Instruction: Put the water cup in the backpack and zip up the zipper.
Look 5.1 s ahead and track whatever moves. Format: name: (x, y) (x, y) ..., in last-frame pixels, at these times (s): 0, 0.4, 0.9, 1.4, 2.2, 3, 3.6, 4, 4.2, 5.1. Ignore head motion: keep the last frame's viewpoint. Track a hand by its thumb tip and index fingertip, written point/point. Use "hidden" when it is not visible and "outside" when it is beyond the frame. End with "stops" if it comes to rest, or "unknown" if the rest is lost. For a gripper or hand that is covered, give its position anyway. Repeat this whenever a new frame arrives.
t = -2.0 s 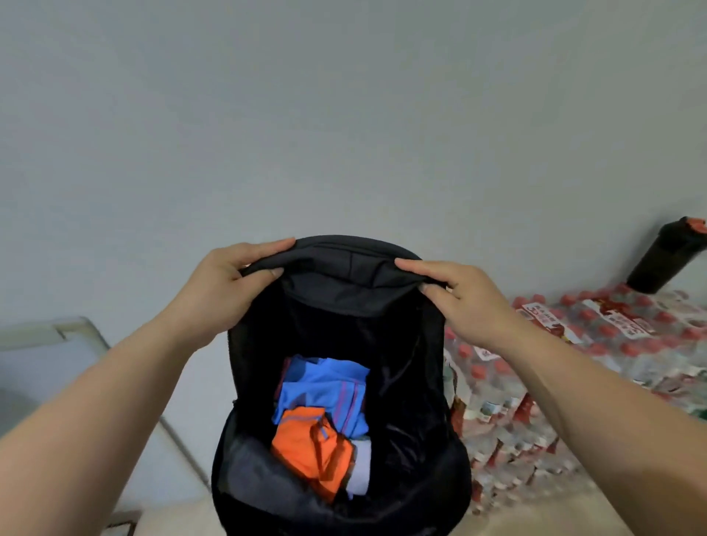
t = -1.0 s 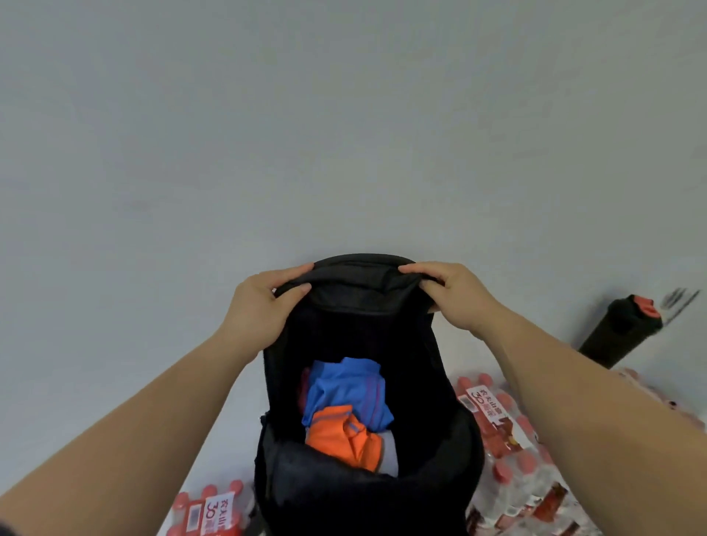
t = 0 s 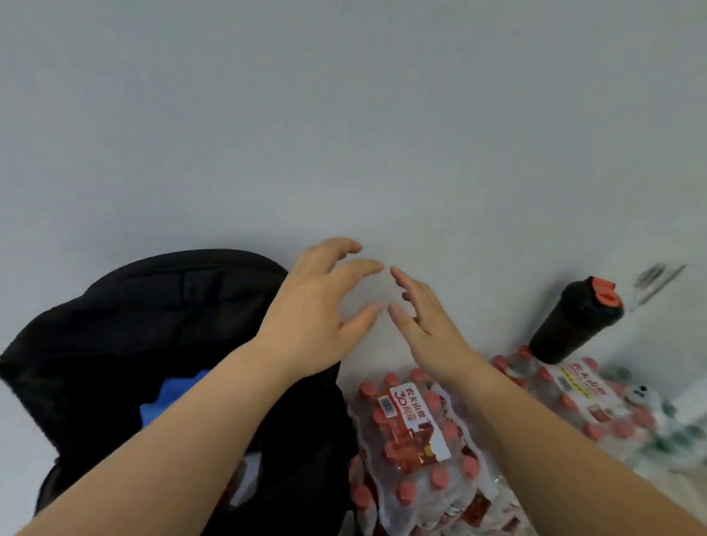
black backpack: (188, 403) (188, 403) (188, 403) (188, 403) (188, 403) (232, 443) (236, 443) (235, 446) (235, 441) (230, 449)
black water cup with orange flip cap: (574, 320) (574, 320) (581, 318) (561, 320) (374, 320) (309, 339) (306, 341) (326, 340) (320, 345) (345, 368)
left hand: (377, 305)/(375, 267) (539, 313)/(534, 267) (587, 327)/(594, 283) (590, 316)/(601, 268) (392, 320)/(396, 271) (320, 344)/(306, 296) (313, 346)/(297, 290) (342, 345)/(327, 302) (335, 358)/(315, 318) (344, 385)/(355, 343)
right hand: (390, 301)/(392, 265) (563, 314)/(576, 287) (599, 324)/(609, 284) (591, 309)/(592, 270) (430, 316)/(416, 295) (318, 417)/(323, 412) (349, 379)/(355, 379) (356, 365)/(357, 369) stops

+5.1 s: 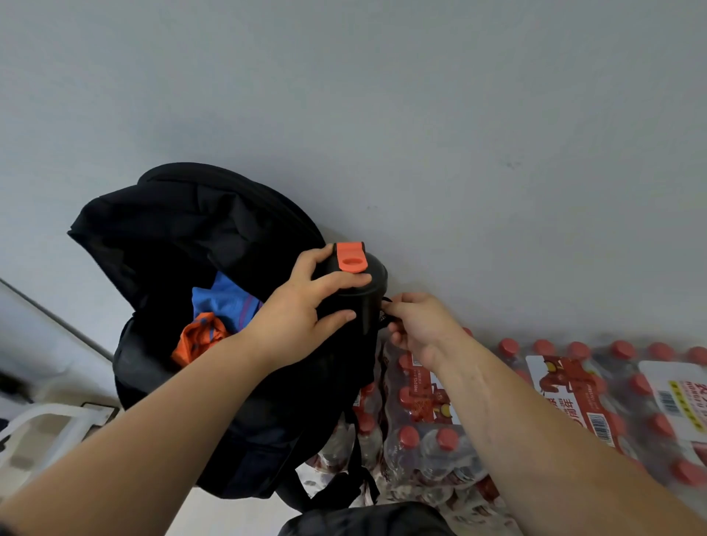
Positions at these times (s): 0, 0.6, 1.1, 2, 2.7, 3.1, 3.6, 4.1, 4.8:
black backpack: (232, 337) (240, 338) (226, 341) (164, 348) (181, 357) (179, 356) (174, 349) (149, 352) (149, 355)
black water cup with orange flip cap: (353, 298) (357, 312) (345, 301) hidden (179, 311) (179, 311) (179, 311) hidden hidden
left hand: (349, 315)/(364, 275) (345, 337)/(366, 300) (314, 314)/(324, 288) (127, 323)/(138, 316) (151, 328)/(148, 328) (141, 321)/(135, 317) (146, 320)/(147, 302) (148, 300)/(151, 299) (139, 310)/(157, 297)
right hand: (380, 306)/(382, 306) (381, 307)/(381, 309) (369, 267)/(369, 257) (58, 248)/(80, 242) (108, 320)/(132, 305) (117, 331)/(149, 310) (128, 301)/(139, 302) (138, 282)/(129, 288) (127, 290)/(131, 307)

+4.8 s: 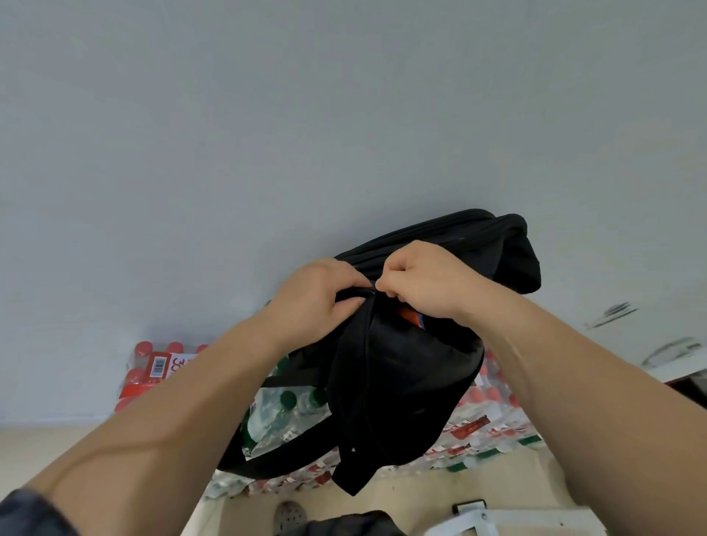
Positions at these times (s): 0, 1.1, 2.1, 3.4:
black backpack: (403, 343) (424, 348) (463, 331) (509, 348)
left hand: (362, 299)/(371, 287) (359, 283)/(370, 267) (476, 264)/(465, 252) (559, 288)/(538, 276)
right hand: (380, 280)/(394, 297) (399, 263)/(424, 288) (493, 248)/(516, 279) (530, 292)/(539, 314)

